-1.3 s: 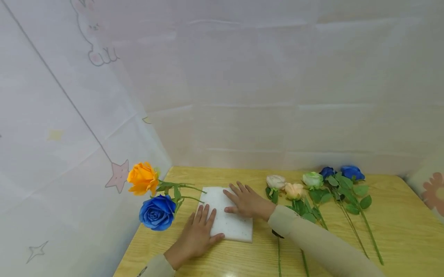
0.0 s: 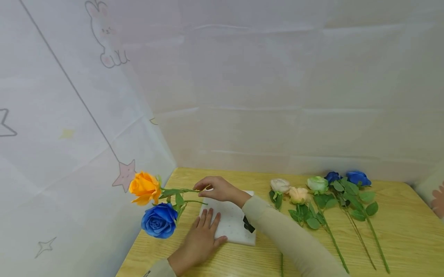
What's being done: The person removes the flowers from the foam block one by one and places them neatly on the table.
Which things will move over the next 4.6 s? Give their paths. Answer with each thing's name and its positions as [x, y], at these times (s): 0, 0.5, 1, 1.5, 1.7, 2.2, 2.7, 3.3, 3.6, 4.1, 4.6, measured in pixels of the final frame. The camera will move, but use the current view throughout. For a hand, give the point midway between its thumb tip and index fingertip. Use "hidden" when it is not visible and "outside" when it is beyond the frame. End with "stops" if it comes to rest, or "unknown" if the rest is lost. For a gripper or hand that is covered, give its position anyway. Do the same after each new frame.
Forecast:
orange rose: [169, 192] [177, 188] [214, 146] [238, 132] [254, 133] [295, 136] [328, 140] [358, 147] [374, 150] [392, 154] [407, 168]
left hand: [218, 226] [218, 225] [218, 226] [218, 229] [220, 230] [233, 234] [242, 235] [240, 238] [238, 240] unknown
right hand: [189, 192] [192, 191] [205, 167] [230, 157] [245, 159] [281, 163] [310, 168] [337, 176] [351, 179] [366, 183] [388, 191]

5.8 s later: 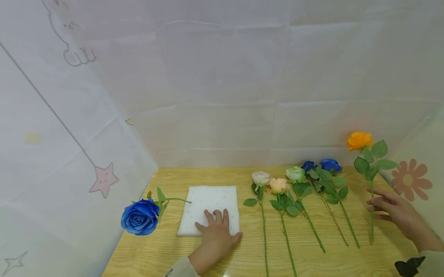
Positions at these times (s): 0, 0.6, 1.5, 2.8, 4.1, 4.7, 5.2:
orange rose: [370, 171] [369, 176] [366, 184] [362, 189] [360, 190] stops
blue rose: [160, 204] [161, 187] [176, 168] [193, 160] [198, 159] stops
white foam block: [210, 211] [214, 212] [220, 217] stops
left hand: [228, 222] [222, 233] [208, 242] [212, 242] [214, 238] stops
right hand: [367, 194] [369, 198] [370, 204] [366, 206] [365, 206] [359, 197] [324, 180]

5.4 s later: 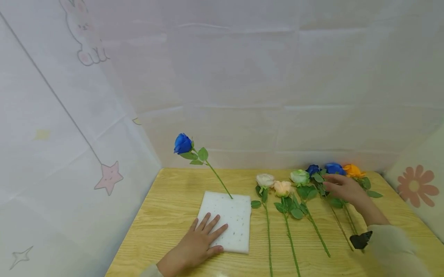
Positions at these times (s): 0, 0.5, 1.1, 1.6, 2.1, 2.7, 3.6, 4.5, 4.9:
blue rose: [203, 160] [203, 160] [203, 160] [203, 160] [203, 160] [203, 160] [203, 160] [214, 149] [226, 141]
right hand: [316, 179] [296, 174] [270, 172] [253, 172] [240, 173] [225, 175] [212, 177] [216, 173] [222, 164]

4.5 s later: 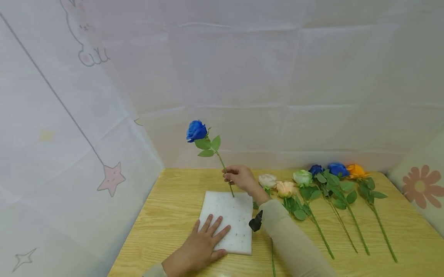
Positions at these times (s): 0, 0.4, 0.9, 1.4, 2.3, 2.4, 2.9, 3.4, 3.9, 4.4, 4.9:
blue rose: [214, 150] [226, 142] [243, 127] [261, 135] [304, 146] [312, 147] [336, 157] [359, 164] [380, 172] [394, 180] [399, 186]
right hand: [217, 174] [223, 165] [237, 151] [257, 157] [302, 170] [308, 171] [332, 180] [359, 189] [377, 195] [394, 202] [401, 208]

